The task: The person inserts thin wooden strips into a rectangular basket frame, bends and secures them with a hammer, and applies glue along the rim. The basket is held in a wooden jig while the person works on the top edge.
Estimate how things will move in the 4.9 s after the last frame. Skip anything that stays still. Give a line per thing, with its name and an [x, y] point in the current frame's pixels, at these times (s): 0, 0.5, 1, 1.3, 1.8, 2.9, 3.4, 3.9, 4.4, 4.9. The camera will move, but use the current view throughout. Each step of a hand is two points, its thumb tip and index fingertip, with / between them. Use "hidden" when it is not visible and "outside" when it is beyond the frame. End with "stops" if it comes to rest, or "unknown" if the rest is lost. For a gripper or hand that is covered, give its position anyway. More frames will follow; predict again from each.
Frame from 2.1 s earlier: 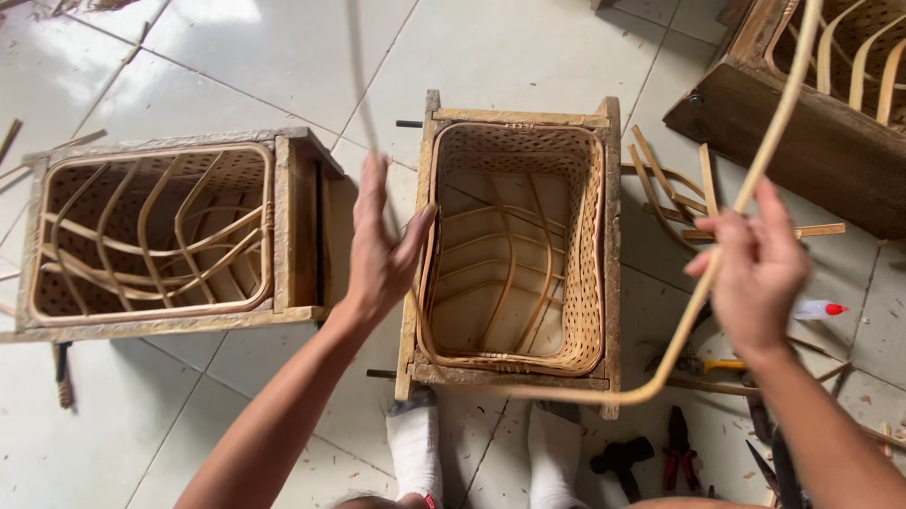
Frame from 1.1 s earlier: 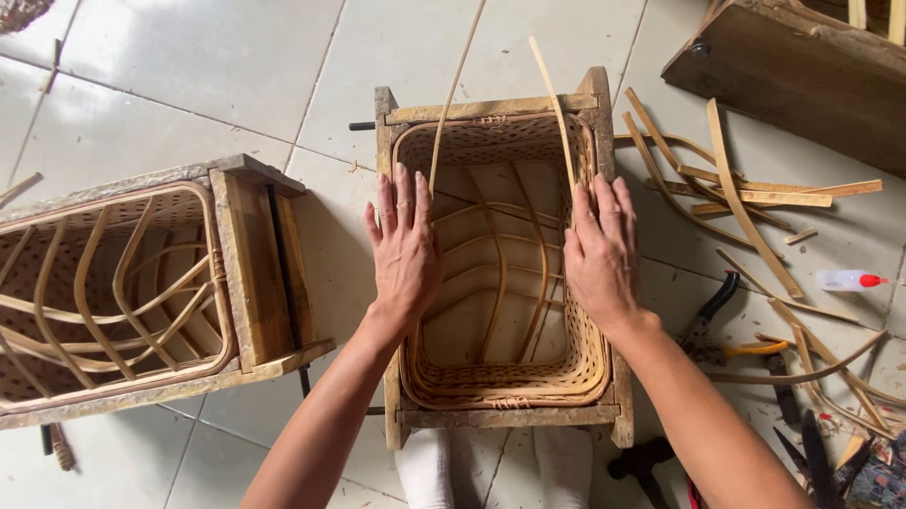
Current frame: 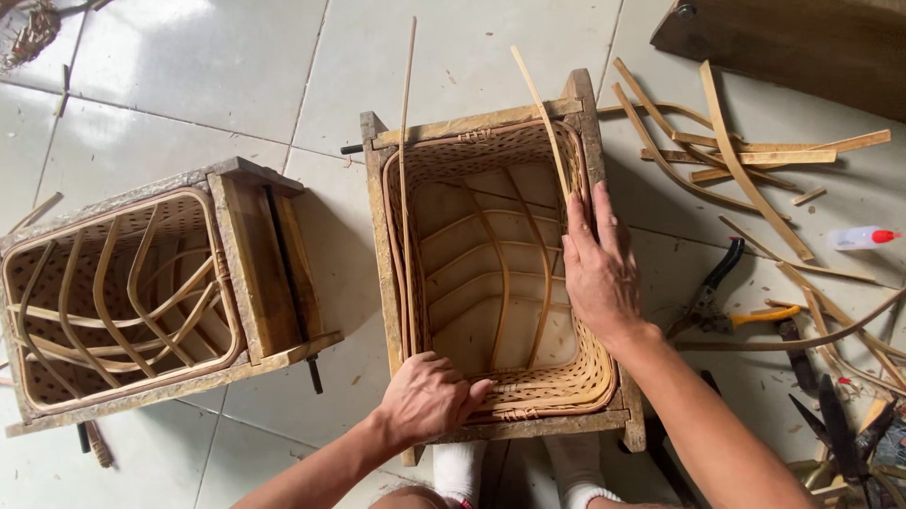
left hand: [488, 384]/[439, 407] [588, 443]/[587, 391] [481, 175]/[530, 136] [515, 112]/[511, 108] [464, 159]/[461, 164] [525, 154]/[511, 95] [541, 150]/[502, 122] [535, 154]/[498, 123] [444, 165]/[393, 117] [395, 203]/[378, 146]
right hand: [565, 243]/[572, 199] [570, 244]/[578, 198] [572, 251]/[575, 209] [572, 250]/[577, 209] [559, 255]/[616, 198] [565, 178]/[622, 131] [548, 176]/[602, 126] [557, 176]/[604, 133] [494, 306]/[488, 278] [450, 446]/[440, 400]

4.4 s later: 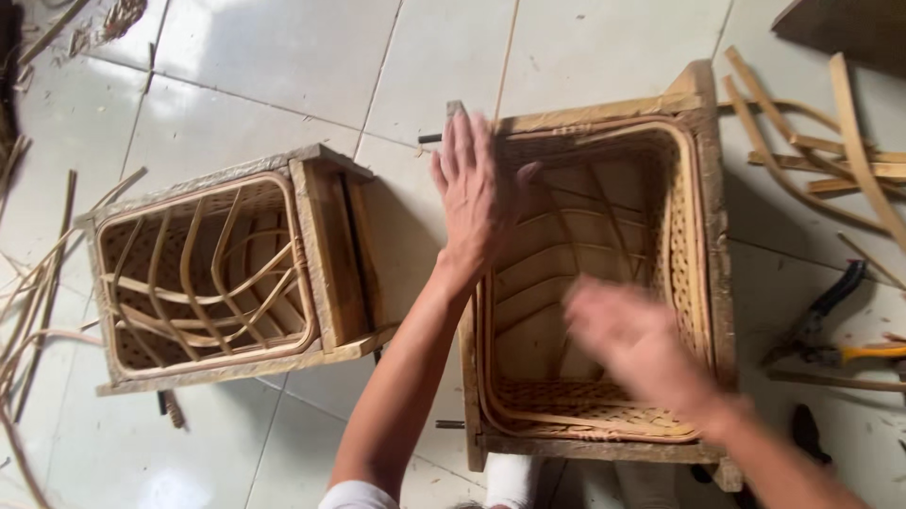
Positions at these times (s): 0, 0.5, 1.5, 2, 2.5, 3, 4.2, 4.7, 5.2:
left hand: [533, 166]/[482, 113] [474, 203]/[463, 143] [469, 217]/[453, 156] [499, 193]/[441, 160] [487, 178]/[424, 143] [478, 180]/[439, 153] [474, 179]/[433, 144] [473, 179]/[432, 141] [472, 174]/[426, 136]
right hand: [580, 328]/[573, 295] [516, 459]/[507, 409] [487, 115]/[478, 84] [532, 151]/[538, 144] [525, 151]/[530, 148] [522, 147]/[522, 139] [489, 279]/[493, 265] [466, 334]/[482, 355] [486, 425]/[491, 410]

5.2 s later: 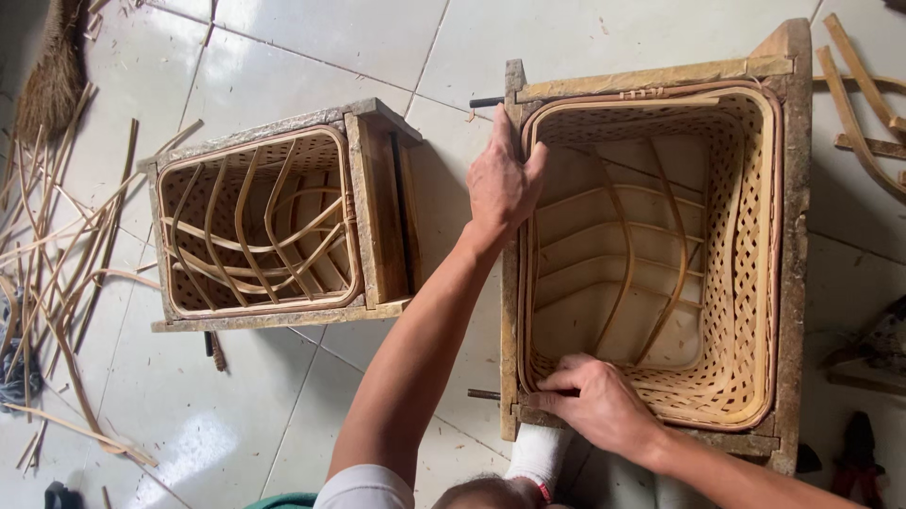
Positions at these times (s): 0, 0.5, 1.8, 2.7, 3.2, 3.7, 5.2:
long thin rattan rim strip: [644, 414] [640, 416] [643, 417] [663, 417] [638, 405] [645, 411] [655, 408]
pruning shears with orange and black handles: [875, 346] [875, 346] [875, 346] [875, 346] [875, 346] [875, 346] outside
left hand: [541, 147]/[495, 103] [538, 160]/[503, 125] [536, 156]/[509, 124] [618, 129]/[652, 98] [614, 113]/[626, 103] [603, 124]/[627, 117] [613, 120]/[654, 89]
right hand: [534, 405]/[538, 391] [591, 238]/[592, 210] [710, 115]/[708, 107] [716, 106]/[710, 103] [764, 255]/[790, 224] outside [879, 315]/[863, 249]

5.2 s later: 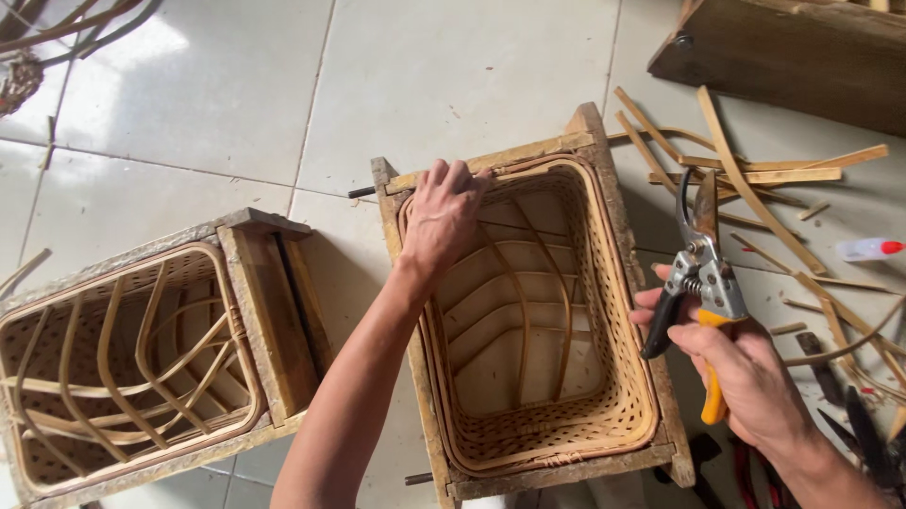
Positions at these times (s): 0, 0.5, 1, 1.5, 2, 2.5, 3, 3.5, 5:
long thin rattan rim strip: [559, 451] [556, 451] [556, 452] [553, 448] [552, 450] [551, 449] [561, 446] [569, 447] [634, 349]
pruning shears with orange and black handles: [701, 283] [598, 295] [532, 262] [531, 251] [524, 240] [520, 234] [717, 261] [696, 266] [696, 266]
left hand: [462, 199]/[487, 170] [468, 201]/[486, 170] [475, 198]/[490, 173] [473, 202]/[496, 173] [470, 200]/[491, 173] [471, 201]/[489, 172] [464, 191]/[504, 163] [507, 204]/[505, 191] [507, 207]/[510, 194]
right hand: [683, 329]/[661, 277] [580, 335]/[574, 292] [514, 284]/[529, 295] [513, 275]/[525, 279] [509, 265]/[519, 264] [507, 256]/[517, 272] [712, 294]/[740, 256] [593, 228]/[585, 227] [519, 182]/[520, 195]

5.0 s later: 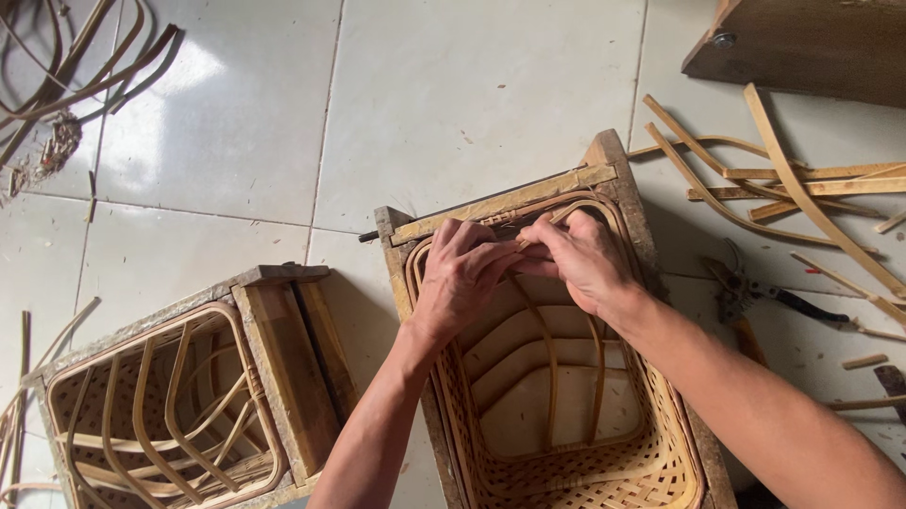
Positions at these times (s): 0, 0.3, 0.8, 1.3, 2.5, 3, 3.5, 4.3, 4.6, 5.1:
long thin rattan rim strip: [665, 417] [668, 419] [669, 419] outside outside outside outside outside outside outside
left hand: [514, 255]/[516, 243] [514, 253]/[514, 242] [514, 259]/[505, 250] [509, 236]/[522, 218] [518, 250]/[509, 232] [515, 255]/[501, 246] [521, 258]/[511, 247] [511, 261]/[507, 245] [513, 264]/[505, 254] [514, 263]/[504, 258]
right hand: [529, 221]/[532, 232] [525, 226]/[532, 226] [523, 224]/[540, 239] [627, 289]/[657, 237] [723, 491]/[730, 491] outside outside/[513, 503] [521, 228]/[522, 231] stops

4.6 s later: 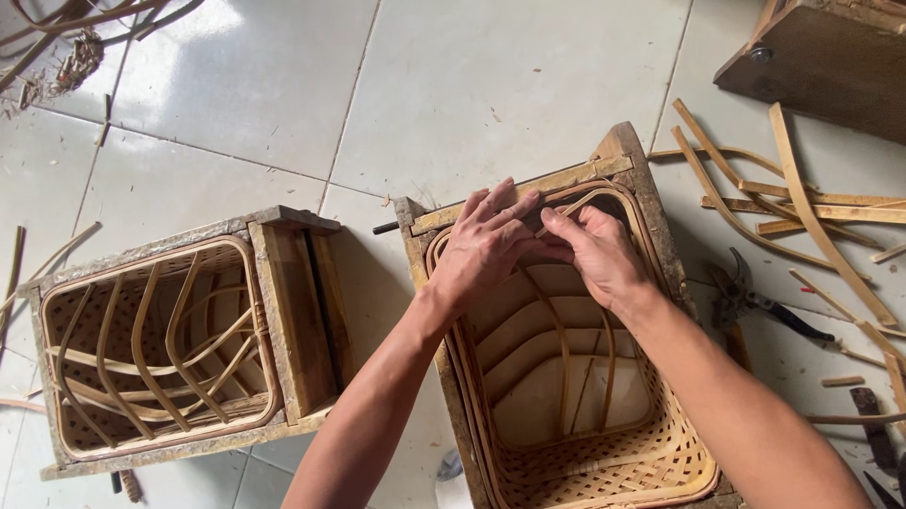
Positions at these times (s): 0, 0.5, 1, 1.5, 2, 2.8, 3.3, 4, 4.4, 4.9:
long thin rattan rim strip: [616, 499] [625, 503] [643, 257] [663, 340] [598, 492] [600, 503] outside [616, 496] [589, 508] [597, 496]
dark hammer: outside outside outside outside outside [807, 508] [692, 462] [542, 495] [595, 473] outside
left hand: [532, 246]/[525, 235] [532, 245]/[523, 239] [534, 244]/[534, 224] [533, 243]/[532, 228] [517, 231]/[528, 215] [523, 233]/[520, 215] [531, 227]/[526, 203] [518, 230]/[508, 217] [522, 229]/[510, 213] [513, 229]/[510, 209]
right hand: [551, 212]/[547, 220] [549, 215]/[546, 221] [564, 230]/[553, 236] [517, 343]/[520, 331] outside outside/[844, 505] [714, 489]/[723, 460] outside/[550, 471] outside/[605, 466] outside

